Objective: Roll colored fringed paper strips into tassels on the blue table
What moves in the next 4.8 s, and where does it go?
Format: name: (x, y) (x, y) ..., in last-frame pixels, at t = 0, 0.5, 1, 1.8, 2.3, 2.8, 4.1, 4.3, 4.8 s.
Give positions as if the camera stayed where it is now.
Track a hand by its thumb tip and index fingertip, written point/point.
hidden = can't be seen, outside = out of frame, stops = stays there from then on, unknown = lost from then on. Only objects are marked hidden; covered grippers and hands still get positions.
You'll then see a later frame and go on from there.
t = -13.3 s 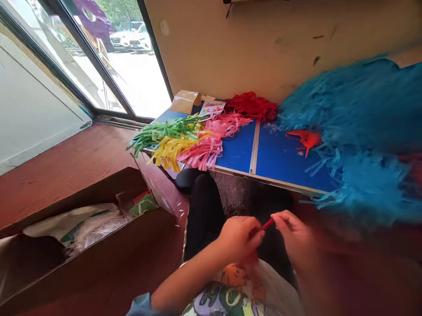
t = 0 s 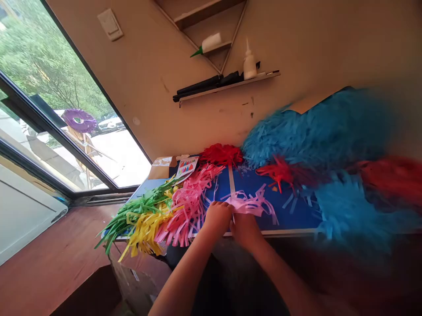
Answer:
pink fringed paper strip: (243, 205) (248, 213) (247, 220) (262, 222) (256, 222) (256, 221) (252, 213) stops
left hand: (229, 214)/(231, 213) (240, 227)/(243, 218) (248, 239)/(249, 233) (264, 247)/(260, 223) (256, 247)/(252, 231) (252, 226)/(247, 227) unknown
right hand: (235, 222)/(231, 212) (274, 228)/(274, 211) (264, 233)/(259, 233) (267, 234)/(263, 234) (266, 238)/(262, 234) (262, 220)/(267, 228) (264, 210)/(265, 209) (265, 208)/(264, 206) (264, 207)/(262, 202)

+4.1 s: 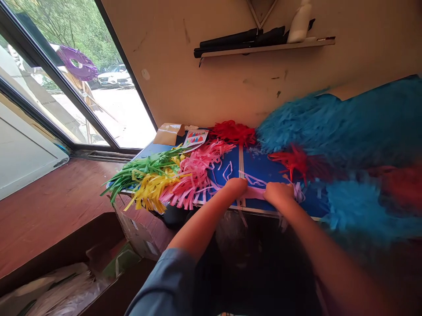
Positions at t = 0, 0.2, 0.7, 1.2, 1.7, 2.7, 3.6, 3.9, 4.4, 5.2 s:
pink fringed paper strip: (255, 192) (256, 192) (259, 193) (250, 194) (255, 193) (247, 194) (249, 194) (252, 194) (250, 196) (248, 186)
right hand: (269, 191)/(269, 191) (271, 190)/(269, 189) (270, 188)/(268, 184) (275, 189)/(269, 184) (265, 196)/(261, 193) (252, 211)/(252, 208) (251, 208)/(254, 198) (278, 199)/(293, 189) (259, 209)/(256, 210) (259, 182)/(260, 187)

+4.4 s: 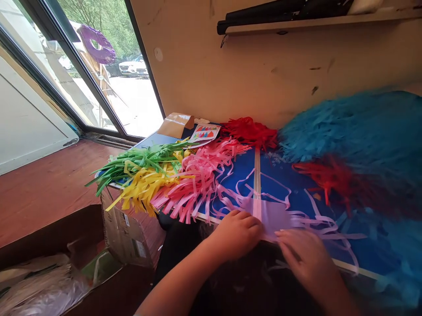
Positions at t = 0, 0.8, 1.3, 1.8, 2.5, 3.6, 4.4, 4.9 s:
pink fringed paper strip: (269, 218) (265, 201) (263, 196) (275, 217) (280, 229) (271, 221) (264, 216) (262, 213)
left hand: (260, 237)/(262, 231) (245, 201)/(246, 200) (242, 194)/(245, 192) (267, 225)/(264, 204) (272, 247)/(270, 246) (265, 241)/(266, 237) (251, 207)/(247, 206) (246, 204)/(243, 202)
right hand: (282, 242)/(276, 241) (280, 199)/(281, 205) (279, 190)/(276, 196) (288, 218)/(284, 218) (309, 266)/(289, 253) (290, 246)/(279, 242) (280, 209)/(280, 213) (285, 209)/(280, 209)

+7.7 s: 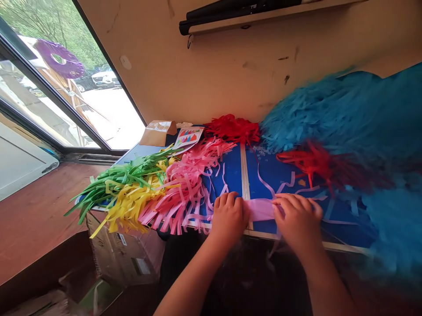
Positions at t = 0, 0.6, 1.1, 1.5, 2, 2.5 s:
pink fringed paper strip: (260, 210) (259, 210) (267, 214) (265, 214) (264, 211) (268, 213)
right hand: (277, 203)/(274, 203) (265, 213)/(264, 203) (284, 222)/(294, 209) (256, 238)/(260, 229) (245, 251)/(254, 229) (294, 234)/(305, 220)

